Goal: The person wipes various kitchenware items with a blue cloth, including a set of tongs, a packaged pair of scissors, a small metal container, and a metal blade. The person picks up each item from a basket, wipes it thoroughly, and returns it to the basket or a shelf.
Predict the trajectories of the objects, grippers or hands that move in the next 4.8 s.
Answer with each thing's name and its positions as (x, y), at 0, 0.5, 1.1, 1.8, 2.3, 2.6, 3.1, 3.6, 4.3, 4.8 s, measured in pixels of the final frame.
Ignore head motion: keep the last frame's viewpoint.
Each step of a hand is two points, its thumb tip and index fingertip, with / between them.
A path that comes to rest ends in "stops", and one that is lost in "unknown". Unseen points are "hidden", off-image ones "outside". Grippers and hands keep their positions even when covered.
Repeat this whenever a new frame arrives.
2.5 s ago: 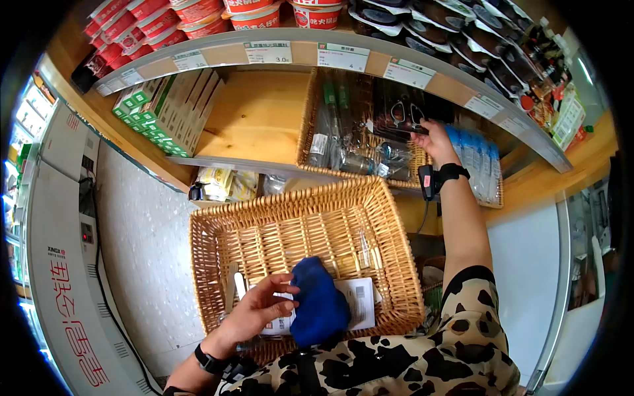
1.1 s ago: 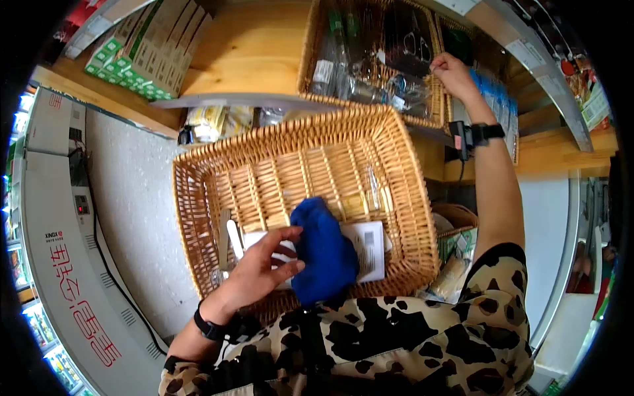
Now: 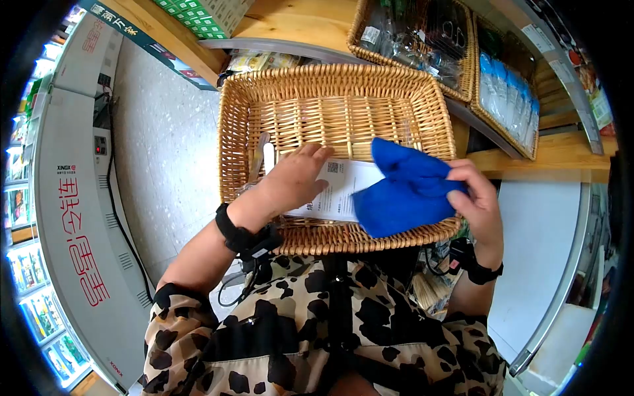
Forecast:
blue cloth: (408, 190) (447, 197) (436, 168) (438, 142) (462, 137) (469, 86) (321, 181) (431, 196) (343, 128) (387, 117)
packaged scissors: (332, 190) (348, 196) (363, 161) (367, 188) (381, 166) (393, 123) (345, 82) (384, 124) (335, 92) (366, 155)
left hand: (322, 182)/(327, 151) (314, 179)/(311, 167) (328, 185)/(340, 145) (338, 210)/(361, 161) (366, 200)/(379, 175) (368, 143)/(382, 134) (302, 94)/(333, 102) (356, 117)/(371, 124) (296, 88)/(363, 102) (347, 127)/(379, 133)
right hand: (450, 195)/(450, 182) (490, 195)/(482, 178) (449, 202)/(455, 185) (439, 140)/(462, 90) (489, 119)/(506, 92) (449, 131)/(466, 94) (355, 228)/(336, 219) (463, 166)/(439, 140) (329, 223)/(321, 187) (405, 156)/(396, 117)

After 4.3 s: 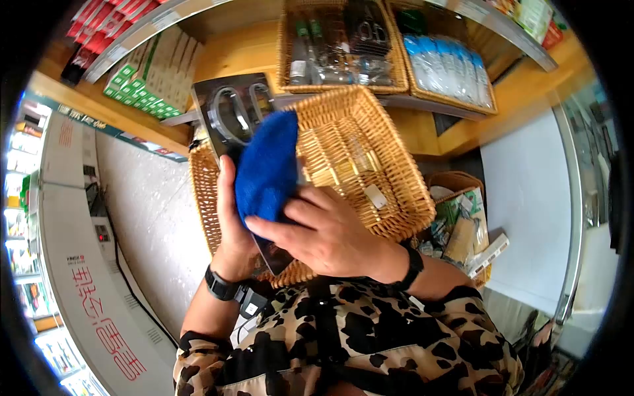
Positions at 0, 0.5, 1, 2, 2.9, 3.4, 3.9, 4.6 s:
blue cloth: (267, 170) (303, 147) (344, 128) (286, 164) (346, 217) (391, 191) (391, 188) (311, 230)
packaged scissors: (243, 148) (288, 185) (312, 186) (236, 138) (235, 154) (277, 182) (272, 184) (274, 151)
left hand: (216, 157)/(276, 144) (259, 171)/(300, 162) (311, 220)/(322, 188) (222, 152)/(271, 136) (201, 159)/(241, 141) (189, 198)/(207, 174) (178, 194)/(202, 175) (204, 184)/(228, 171)
right hand: (281, 248)/(255, 222) (315, 174)/(287, 149) (324, 120)/(325, 76) (300, 221)/(264, 187) (328, 187)/(325, 164) (383, 157)/(384, 140) (395, 134)/(396, 117) (315, 233)/(312, 208)

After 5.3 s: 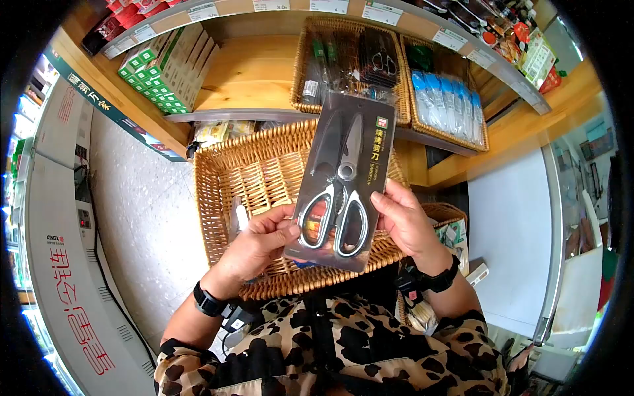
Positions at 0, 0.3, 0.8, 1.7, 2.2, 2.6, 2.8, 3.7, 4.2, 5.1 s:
blue cloth: (305, 264) (305, 264) (305, 264) (305, 264) (305, 264) (305, 264) (305, 264) (328, 225) (309, 233) (305, 235)
packaged scissors: (343, 180) (329, 152) (394, 82) (383, 57) stops
left hand: (297, 224)/(309, 205) (296, 212)/(305, 186) (286, 225)/(291, 202) (312, 220)/(314, 207) (312, 219)/(312, 208) (312, 220)/(312, 209) (313, 222)/(313, 208) (320, 254)/(333, 229) (291, 257)/(300, 235) (299, 245)/(294, 248)
right hand: (375, 192)/(360, 179) (364, 207)/(350, 197) (426, 103)/(415, 96) (403, 59)/(403, 60) (393, 67)/(404, 66) (394, 70)/(404, 73) (396, 71)/(405, 74) (392, 203)/(387, 185) (389, 184)/(381, 159) (351, 184)/(347, 178)

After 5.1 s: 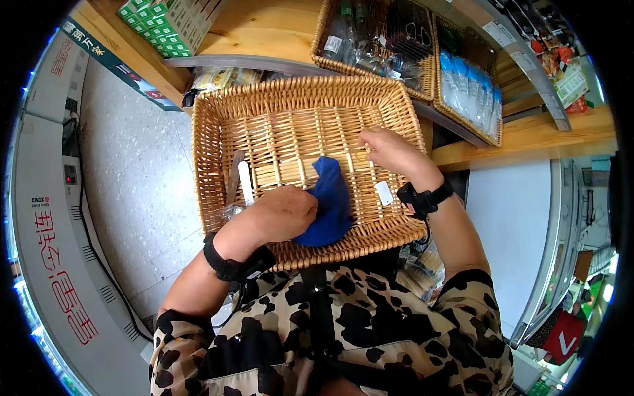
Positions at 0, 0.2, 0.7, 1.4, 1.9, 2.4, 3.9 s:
blue cloth: (326, 206) (327, 205) (327, 206) (328, 206) (326, 206) (324, 207) (316, 214)
yellow rubber band: (359, 161) (359, 161) (359, 161) hidden hidden (370, 178) (396, 176)
left hand: (312, 214)/(304, 217) (314, 212)/(305, 217) (317, 212)/(307, 215) (316, 213)/(309, 212) (315, 213)/(308, 214) (314, 201)/(315, 195) (385, 200)/(397, 189)
right hand: (371, 153)/(366, 146) (368, 153)/(365, 148) (363, 142)/(365, 141) (368, 199)/(373, 188) (373, 185)/(371, 189) (382, 186)/(382, 183) (414, 179)/(418, 176)

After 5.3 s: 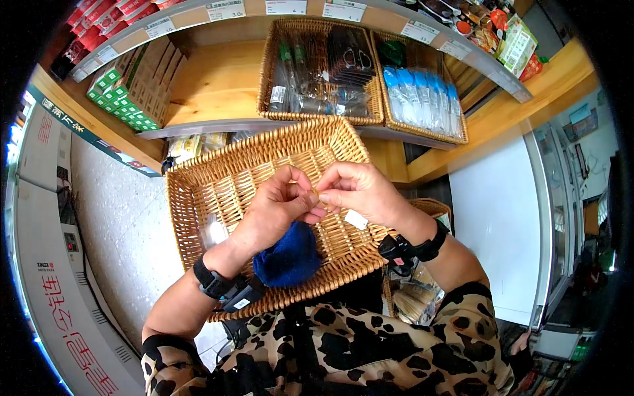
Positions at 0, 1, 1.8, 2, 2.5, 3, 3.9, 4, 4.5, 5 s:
yellow rubber band: (314, 195) (336, 165) hidden hidden hidden hidden hidden hidden hidden hidden
small clear plastic packet: (335, 182) (335, 182) (335, 182) (335, 182) (335, 182) (335, 182) (335, 182) (335, 175) (337, 165) (286, 211)
left hand: (312, 196)/(312, 186) (298, 206)/(303, 173) (260, 237)/(264, 227) (261, 235)/(265, 224) (285, 266)/(277, 232) (284, 279)/(285, 241) (284, 280)/(285, 242) (284, 279)/(284, 242) (283, 278)/(284, 242) (280, 217)/(286, 208)
right hand: (323, 195)/(317, 187) (340, 160)/(336, 158) (402, 43)/(403, 42) (402, 48)/(402, 47) (403, 110)/(401, 117) (337, 178)/(340, 176) (341, 183)/(344, 180) (342, 181)/(344, 178) (345, 165)/(345, 162) (300, 214)/(297, 205)

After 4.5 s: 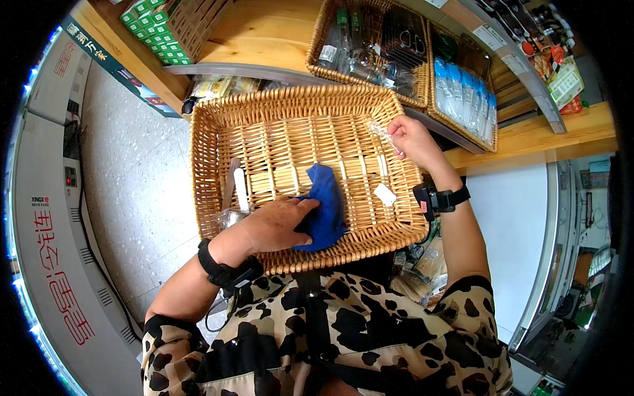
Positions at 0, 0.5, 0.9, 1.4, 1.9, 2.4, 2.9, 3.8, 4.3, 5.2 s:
small clear plastic packet: (383, 136) (339, 165) (306, 174) (311, 186) stops
left hand: (307, 240)/(313, 201) (330, 171)/(335, 163) (299, 163)/(306, 169) (305, 175)/(312, 179) stops
right hand: (390, 138)/(390, 135) (353, 173)/(351, 163) (388, 132)/(386, 129) (379, 139)/(380, 141) (380, 140)/(381, 140) (395, 125)/(395, 121) (382, 144)/(380, 144) (380, 144)/(385, 143) (399, 135)/(403, 133) (386, 154)/(392, 150)

